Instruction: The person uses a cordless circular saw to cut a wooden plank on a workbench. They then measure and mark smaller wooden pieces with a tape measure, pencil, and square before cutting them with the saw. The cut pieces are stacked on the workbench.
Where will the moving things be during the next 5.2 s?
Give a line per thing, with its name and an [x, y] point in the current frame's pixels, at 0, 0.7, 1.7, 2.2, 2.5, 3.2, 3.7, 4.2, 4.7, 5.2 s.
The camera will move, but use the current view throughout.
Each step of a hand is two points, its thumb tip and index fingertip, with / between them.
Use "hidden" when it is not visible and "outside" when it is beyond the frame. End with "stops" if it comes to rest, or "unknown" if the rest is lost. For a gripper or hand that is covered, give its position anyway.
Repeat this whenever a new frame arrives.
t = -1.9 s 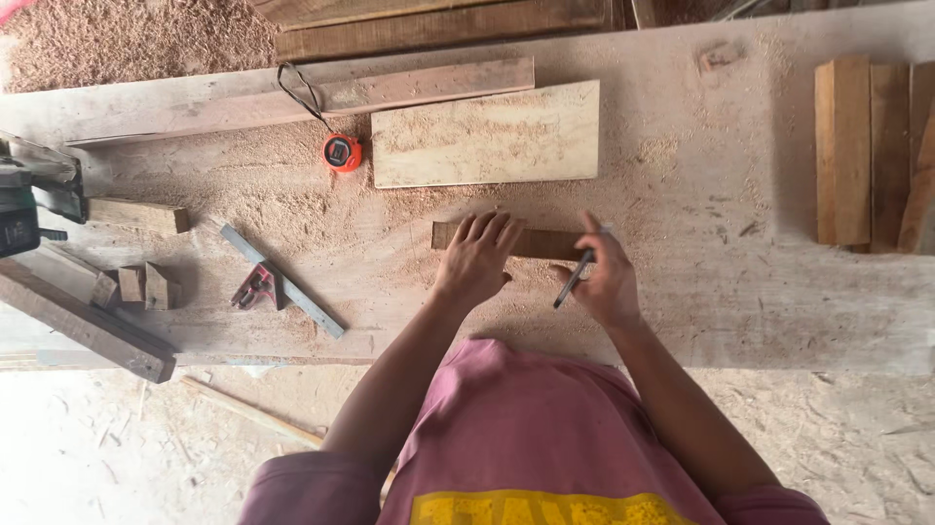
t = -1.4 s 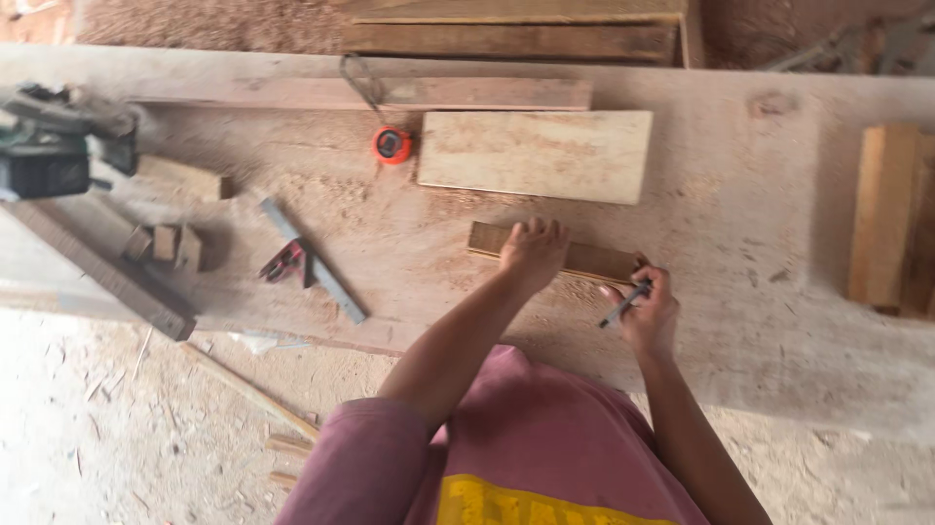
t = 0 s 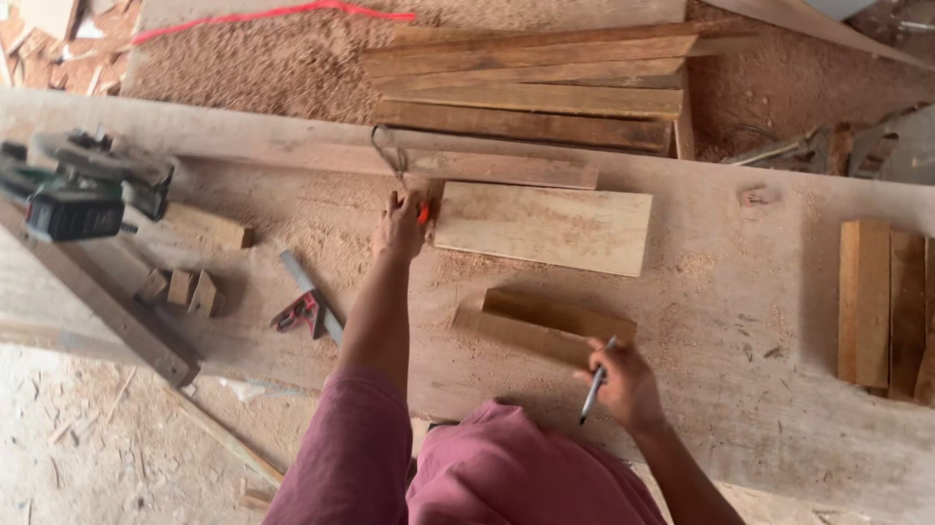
orange tape measure: [421, 213] [555, 387] [452, 301] [454, 302] [449, 301] [436, 317] [417, 362] [421, 355] [424, 357] [378, 361]
gray marking pen: [596, 384] [630, 377] stops
short brown wood piece: [526, 337] [520, 362] [520, 362] [520, 362] [520, 362] [520, 362] [520, 362] [520, 362] [520, 362] [504, 359]
left hand: [424, 225]/[421, 185] [565, 394]/[561, 380] [471, 304]/[461, 307] [476, 311]/[469, 301] [478, 306]/[454, 299] [461, 318]/[452, 320] [435, 360]/[429, 358] [436, 357]/[433, 353] [436, 354]/[438, 355] [396, 349]/[396, 350]
right hand: [575, 371]/[595, 364] [595, 386]/[593, 380] [627, 331]/[629, 339] [632, 331]/[633, 340] [635, 334]/[635, 342] [625, 355]/[631, 365] [595, 375]/[599, 382] [598, 375]/[602, 385] [591, 378]/[598, 388] [544, 379]/[528, 361]

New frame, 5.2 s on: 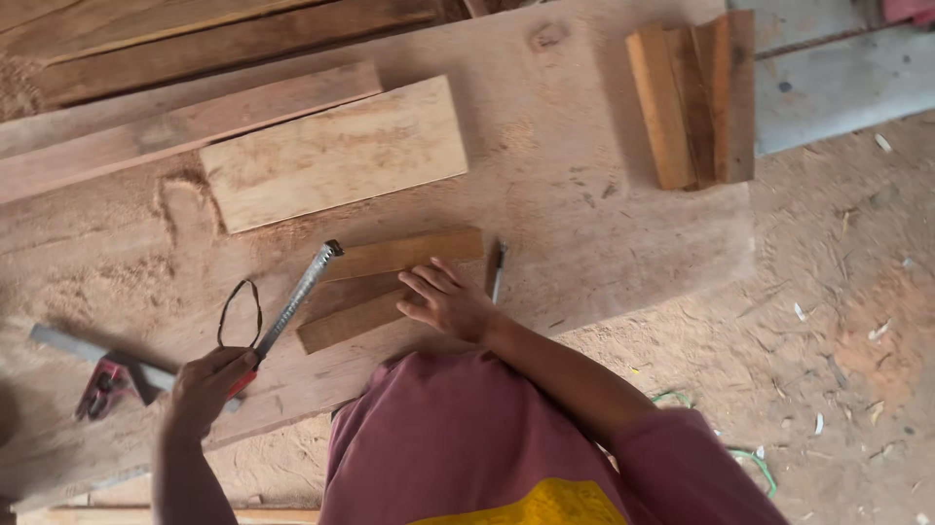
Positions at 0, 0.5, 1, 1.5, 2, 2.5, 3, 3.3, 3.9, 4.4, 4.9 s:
orange tape measure: [241, 378] [308, 362] [246, 362] [284, 381] [284, 379] [276, 376] [274, 366] [271, 367] [248, 386] [253, 390] [272, 384]
short brown wood piece: [368, 314] [378, 268] stops
brown wood piece with dark-marked end: [733, 96] [732, 88] [526, 194] [375, 311] [379, 310] [379, 310] [379, 310] [379, 310] [376, 318] [369, 318] [380, 314]
left hand: [254, 356]/[257, 356] [321, 349]/[318, 346] [254, 343]/[259, 341] [298, 372]/[295, 370] [301, 365]/[300, 361] [292, 365]/[298, 360] [291, 356]/[296, 350] [292, 354]/[291, 353] [265, 372]/[262, 368] [253, 363]/[259, 360] [268, 357]/[279, 357]
right hand: [420, 309]/[397, 300] [645, 150]/[735, 130] [559, 222]/[567, 189] [446, 296]/[444, 269] [452, 275]/[457, 265] [453, 272]/[461, 273] [458, 276]/[463, 277] [454, 288]/[462, 278] [445, 301]/[454, 284] [432, 309]/[439, 301] [418, 311]/[432, 305]

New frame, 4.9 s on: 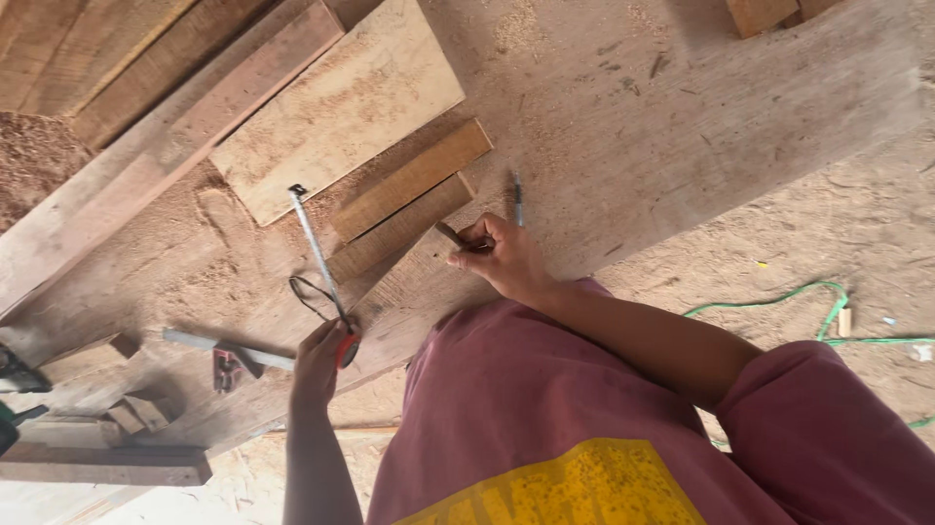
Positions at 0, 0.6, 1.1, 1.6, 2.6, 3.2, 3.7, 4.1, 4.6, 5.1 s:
orange tape measure: [346, 346] [352, 347] [354, 349] [306, 326] [344, 191] [360, 149] [355, 172] stops
brown wood piece with dark-marked end: [413, 271] [402, 284] [411, 288] [431, 245] [428, 241] [431, 240] [367, 314] [311, 418] [172, 485] [166, 464]
left hand: [341, 320]/[354, 318] [343, 320]/[356, 315] [343, 318]/[359, 316] [287, 301]/[293, 299] [353, 175]/[344, 172] [388, 118]/[346, 113] [416, 335]/[363, 299] [306, 391]/[316, 361] [208, 454]/[192, 474] [176, 436]/[167, 453]
right hand: [454, 258]/[469, 249] [436, 283]/[437, 224] [435, 288]/[467, 258] [469, 212]/[488, 189] [471, 221]/[489, 215] [470, 224]/[485, 189] [412, 335]/[386, 272] [374, 336]/[383, 302] [308, 361]/[284, 326] [314, 333]/[314, 296]

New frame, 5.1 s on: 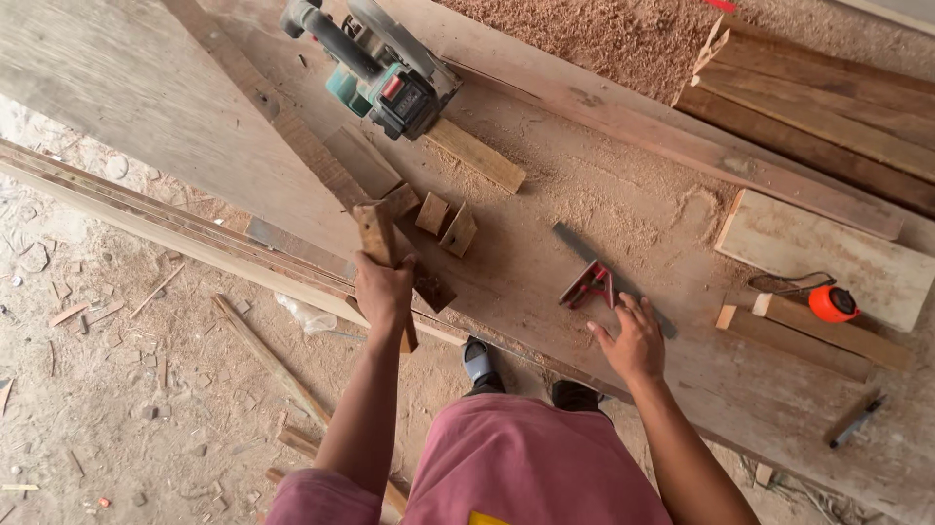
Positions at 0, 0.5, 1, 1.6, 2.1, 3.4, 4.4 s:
combination square with red head: [599, 283] [599, 283] [599, 283] [600, 281] [676, 315] [591, 327] [635, 335]
brown wood piece with dark-marked end: [384, 271] [436, 330] [419, 308] [484, 340] [557, 315] [574, 290] [573, 301]
pale wide wood block: [365, 163] [365, 163] [375, 165] [545, 288] stops
left hand: [410, 262]/[373, 261] [469, 334]/[428, 331] [447, 319]/[403, 312] [512, 351]/[494, 319] [580, 333]/[568, 296] [545, 304]/[539, 294] [562, 338]/[568, 286]
right hand: [589, 323]/[616, 304] [399, 180]/[426, 156] [378, 187]/[394, 168] [586, 301]/[619, 289] [673, 365]/[687, 366] [608, 342]/[624, 327] [623, 354]/[609, 353]

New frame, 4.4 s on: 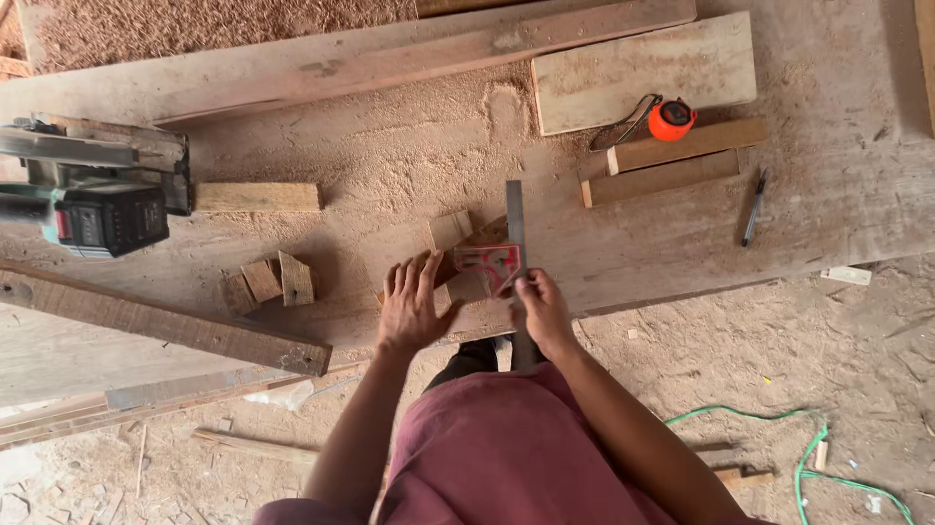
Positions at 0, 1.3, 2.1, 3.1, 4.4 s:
brown wood piece with dark-marked end: [446, 262] [427, 272] stops
left hand: [458, 301]/[431, 253] [488, 271]/[497, 240] [479, 275]/[490, 244] stops
right hand: [519, 279]/[510, 285] [516, 289]/[506, 302] [505, 295]/[500, 308] [505, 294]/[496, 275] [737, 219]/[800, 211]

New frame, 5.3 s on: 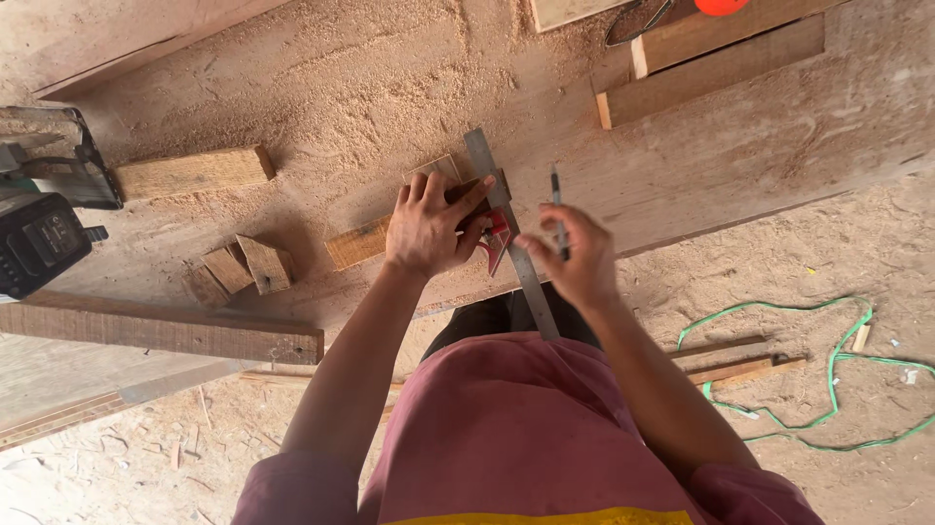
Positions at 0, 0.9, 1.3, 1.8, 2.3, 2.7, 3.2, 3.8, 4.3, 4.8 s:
gray marking pen: [560, 214] [566, 177] [563, 167] [564, 176] [556, 182] [564, 200] [561, 207] [550, 228] [566, 271] [735, 280]
combination square with red head: [501, 233] [507, 230] [507, 232] [502, 238] [501, 239] [500, 237] [498, 237] [497, 237] [511, 219] [683, 196]
left hand: [484, 224]/[491, 183] [488, 214]/[498, 171] [491, 218]/[497, 174] [485, 224]/[497, 181] [483, 228]/[494, 183] [482, 226]/[492, 183] [478, 227]/[489, 183] [473, 225]/[485, 185] [492, 230]/[483, 163] [483, 223]/[475, 177]
right hand: [521, 237]/[541, 211] [532, 158]/[527, 153] [519, 165]/[523, 163] [520, 174]/[530, 182] [512, 178]/[522, 182] [520, 195]/[525, 198] [516, 199]/[521, 200] [512, 220]/[516, 221] [516, 251]/[540, 248] [683, 234]/[701, 237]

